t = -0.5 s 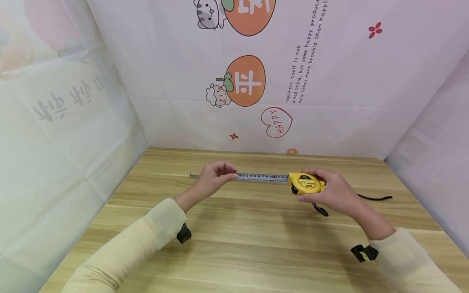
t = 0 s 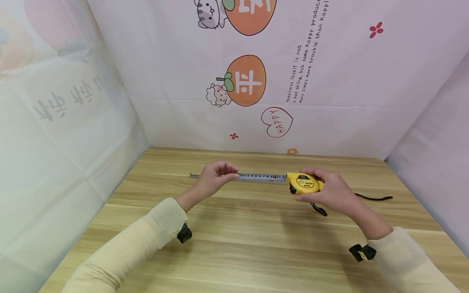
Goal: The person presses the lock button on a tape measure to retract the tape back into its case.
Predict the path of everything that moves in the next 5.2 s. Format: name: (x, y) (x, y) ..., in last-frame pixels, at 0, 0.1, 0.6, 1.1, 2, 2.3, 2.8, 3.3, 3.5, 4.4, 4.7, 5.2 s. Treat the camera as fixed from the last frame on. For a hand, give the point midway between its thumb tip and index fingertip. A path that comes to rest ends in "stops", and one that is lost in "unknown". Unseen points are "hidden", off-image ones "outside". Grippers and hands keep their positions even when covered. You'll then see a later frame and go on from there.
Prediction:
yellow tape measure with black strap: (303, 183) (303, 183) (302, 183) (300, 184) (298, 184) (297, 185) (296, 185) (295, 185) (294, 185) (289, 184) stops
left hand: (243, 175) (243, 175) (244, 175) (243, 175) (245, 175) (246, 176) (247, 176) (247, 176) (248, 177) (251, 176) stops
right hand: (303, 184) (302, 184) (301, 184) (299, 185) (297, 185) (296, 185) (295, 185) (293, 186) (292, 186) (288, 185) stops

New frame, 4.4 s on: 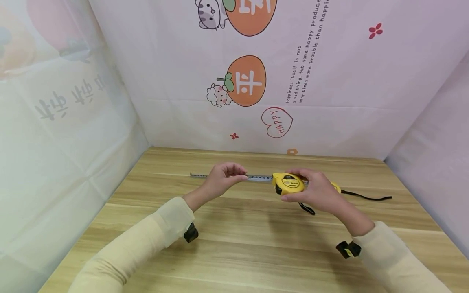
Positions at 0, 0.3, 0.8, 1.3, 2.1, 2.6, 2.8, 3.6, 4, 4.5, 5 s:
yellow tape measure with black strap: (289, 184) (288, 184) (287, 184) (285, 184) (283, 185) (281, 185) (281, 185) (277, 185) stops
left hand: (251, 176) (253, 176) (254, 177) (256, 177) (259, 178) (261, 178) stops
right hand: (288, 185) (288, 184) (286, 185) (285, 186) (282, 186) (280, 186) (280, 187) (277, 187) stops

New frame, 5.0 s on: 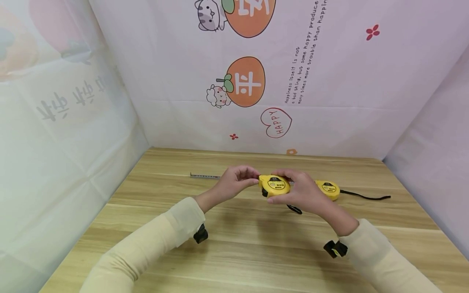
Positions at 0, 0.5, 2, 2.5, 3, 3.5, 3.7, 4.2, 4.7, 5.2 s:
yellow tape measure with black strap: (274, 186) (273, 185) (268, 191) (267, 194) (266, 197) (265, 200) (264, 201) (264, 203) (262, 205) (260, 207)
left hand: (264, 179) (263, 180) (265, 193) (264, 195) (263, 198) (262, 201) (261, 201) (261, 203) (260, 206) (258, 208)
right hand: (274, 187) (273, 187) (268, 194) (267, 197) (267, 199) (266, 204) (266, 204) (266, 205) (264, 208) (262, 210)

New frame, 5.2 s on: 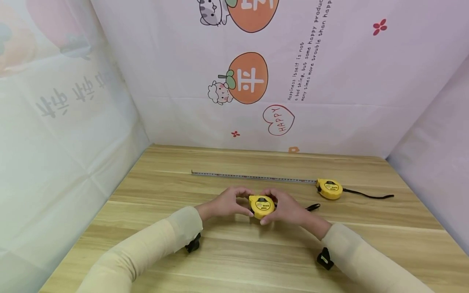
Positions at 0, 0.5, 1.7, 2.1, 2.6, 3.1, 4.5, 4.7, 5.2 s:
left hand: (260, 207) (259, 209) (259, 212) (260, 212) (259, 210) (257, 204) (212, 170) (208, 170) (203, 171)
right hand: (264, 209) (262, 212) (262, 214) (262, 213) (263, 211) (271, 203) (314, 178) (319, 177) (327, 182)

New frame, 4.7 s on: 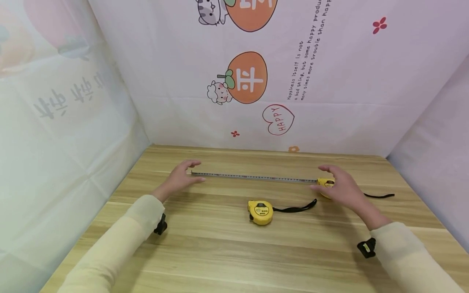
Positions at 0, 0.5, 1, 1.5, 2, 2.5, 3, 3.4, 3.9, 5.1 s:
yellow tape measure with black strap: (327, 185) (327, 185) (327, 185) (326, 187) (326, 187) (326, 187) (325, 186) (327, 183) (329, 178) (339, 168)
left hand: (208, 171) (203, 172) (202, 172) (201, 172) (198, 173) (197, 174) (197, 172) (197, 170) (196, 166) (191, 154)
right hand: (319, 177) (327, 181) (325, 185) (325, 187) (324, 187) (325, 186) (325, 185) (328, 183) (330, 178) (337, 168)

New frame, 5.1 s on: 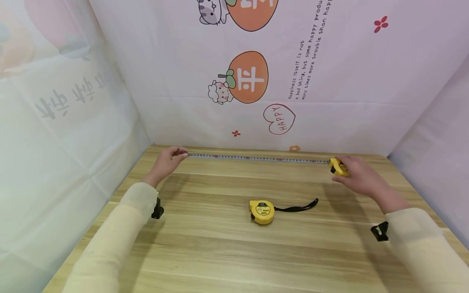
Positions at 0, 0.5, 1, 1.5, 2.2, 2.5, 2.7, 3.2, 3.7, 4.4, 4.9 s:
yellow tape measure with black strap: (340, 168) (344, 165) (348, 165) (348, 166) (350, 166) (350, 167) (349, 167) (349, 167) (350, 167) (354, 165) (355, 166)
right hand: (339, 167) (341, 165) (340, 171) (342, 174) (344, 174) (346, 166) (345, 167) (345, 168) (346, 169) (350, 165) (352, 165)

